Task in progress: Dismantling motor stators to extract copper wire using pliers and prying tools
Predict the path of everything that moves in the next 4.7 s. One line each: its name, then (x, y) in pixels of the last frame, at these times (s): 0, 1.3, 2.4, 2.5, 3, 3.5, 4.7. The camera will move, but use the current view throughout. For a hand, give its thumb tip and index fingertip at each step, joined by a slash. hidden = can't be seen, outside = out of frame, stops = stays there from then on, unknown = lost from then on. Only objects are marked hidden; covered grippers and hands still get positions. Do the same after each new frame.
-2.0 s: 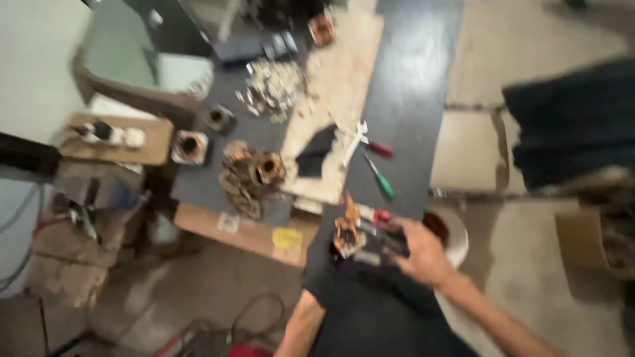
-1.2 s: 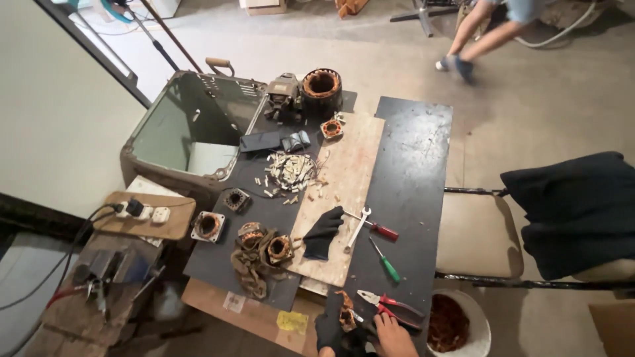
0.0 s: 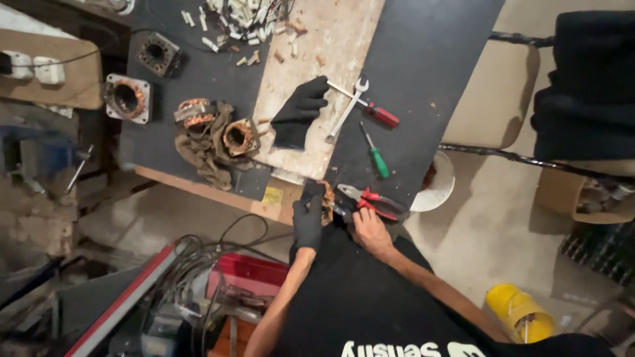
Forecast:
small square stator with loose copper windings: (325, 205) (320, 275) (326, 235) (323, 221) (322, 202) stops
black-handled cutting pliers: (346, 216) (369, 281) (358, 234) (354, 223) (345, 212) stops
left hand: (320, 192)/(313, 200) (302, 257)/(300, 252) (314, 225)/(309, 223) (315, 211)/(310, 212) (316, 190)/(308, 191) stops
right hand: (352, 226)/(357, 214) (370, 300)/(369, 278) (360, 250)/(367, 231) (358, 238)/(361, 220) (349, 224)/(356, 208) (351, 222)/(356, 212) (345, 227)/(354, 216)

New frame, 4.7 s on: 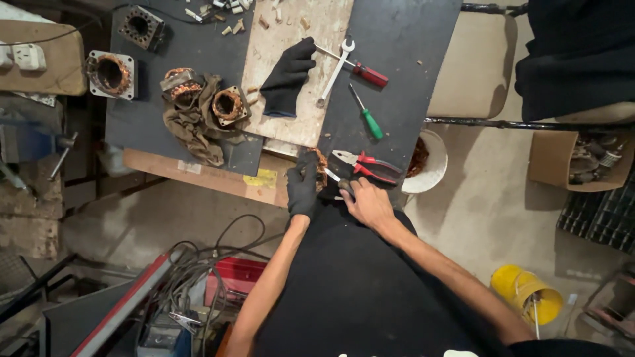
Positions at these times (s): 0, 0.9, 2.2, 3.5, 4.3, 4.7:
left hand: (315, 161)/(307, 167) (315, 161)/(307, 167) (318, 154)/(312, 154) (314, 160)/(306, 166) (313, 162)/(305, 168) (306, 167)/(299, 172)
right hand: (343, 195)/(351, 186) (341, 194)/(341, 178) (342, 194)/(348, 177) (342, 196)/(344, 178) stops

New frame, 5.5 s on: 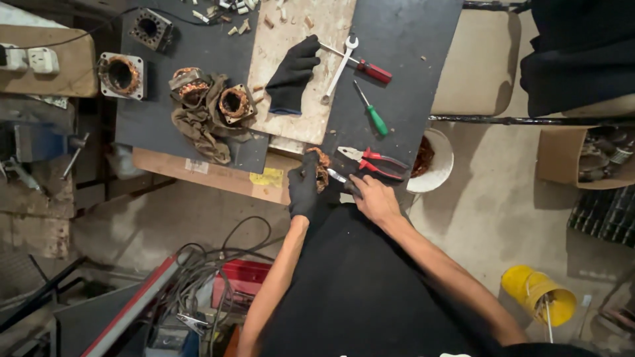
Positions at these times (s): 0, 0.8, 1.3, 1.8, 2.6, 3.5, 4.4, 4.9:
black-handled cutting pliers: (348, 184) (340, 178) (338, 176) (381, 185) (474, 187) (473, 167) (414, 89) (414, 89)
right hand: (354, 197)/(352, 178) (341, 189)/(342, 169) (343, 190)/(345, 171) (371, 191)/(381, 183) (461, 188)/(475, 187) (469, 163)/(463, 163) (628, 143)/(539, 97) (579, 173)/(516, 151)

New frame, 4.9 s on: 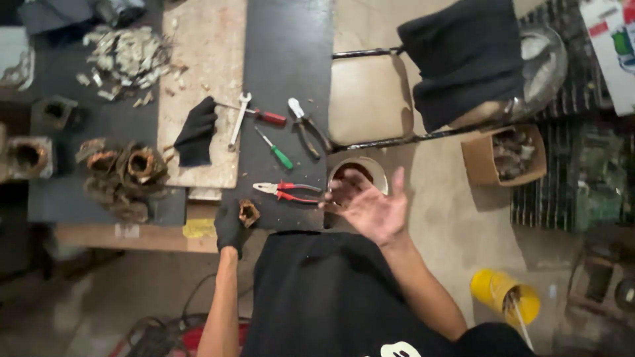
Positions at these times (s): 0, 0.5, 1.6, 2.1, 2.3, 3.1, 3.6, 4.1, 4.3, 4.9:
small square stator with loose copper windings: (248, 212) (257, 218) (214, 243) (213, 245) (216, 252) (221, 229) (235, 238) (306, 241) (329, 245) (263, 244)
red-handled combination pliers: (284, 190) (284, 190) (284, 190) (284, 190) (284, 190) (292, 200) (310, 223) (378, 258) (383, 242) (309, 209)
left hand: (245, 204)/(237, 205) (237, 218)/(238, 199) (185, 220)/(199, 204) (180, 229)/(196, 210) (179, 235)/(196, 212) (215, 241)/(202, 218) (230, 255)/(219, 236) (288, 257)/(274, 231) (316, 255)/(298, 229) (269, 251)/(252, 234)
right hand: (403, 170)/(351, 161) (364, 226)/(366, 213) (301, 198)/(299, 191) (301, 200)/(298, 194) (297, 199)/(299, 186) (292, 214)/(294, 199) (319, 270)/(307, 241) (402, 299)/(369, 257) (406, 281)/(377, 242) (313, 226)/(319, 213)

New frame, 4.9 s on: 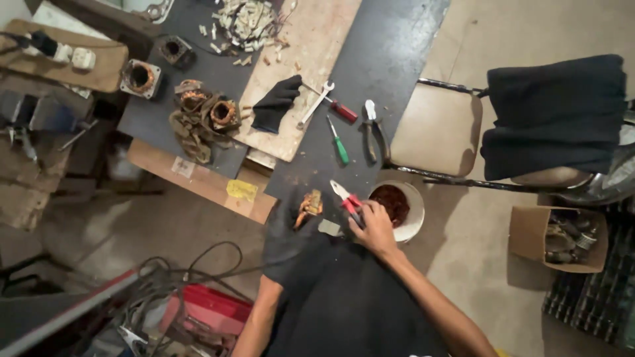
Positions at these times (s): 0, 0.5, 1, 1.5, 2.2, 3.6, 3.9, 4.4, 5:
small square stator with loose copper windings: (311, 205) (260, 189) (300, 188) (305, 202) (300, 201) (293, 188) stops
black-handled cutting pliers: (373, 129) (373, 129) (375, 138) (349, 222) (331, 225) (322, 210) (327, 206) stops
red-handled combination pliers: (350, 203) (326, 166) stops
left hand: (314, 213)/(304, 193) (280, 201)/(260, 177) (299, 191)/(299, 169) (306, 214)/(303, 203) (304, 215)/(300, 197) (299, 201)/(287, 166) (304, 191)/(295, 167) (309, 166)/(293, 165) (312, 187)/(293, 166)
right hand: (348, 220)/(357, 210) (339, 156)/(354, 149) (370, 150)/(386, 144) (348, 235)/(344, 234) (345, 237)/(331, 236) (335, 225)/(334, 211) (328, 215)/(331, 200) stops

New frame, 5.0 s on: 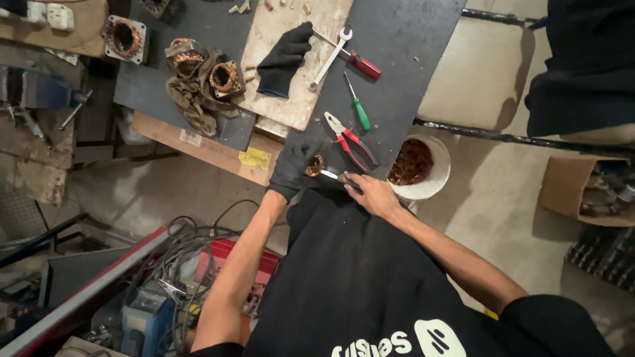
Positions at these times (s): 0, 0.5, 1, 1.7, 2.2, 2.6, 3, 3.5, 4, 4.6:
left hand: (330, 166)/(308, 142) (328, 181)/(314, 143) (324, 172)/(316, 146) (316, 161)/(314, 145) (319, 173)/(307, 147) (315, 177)/(308, 146) (318, 174)/(310, 144) (315, 175)/(311, 146) (321, 166)/(305, 144) (308, 154)/(302, 141)

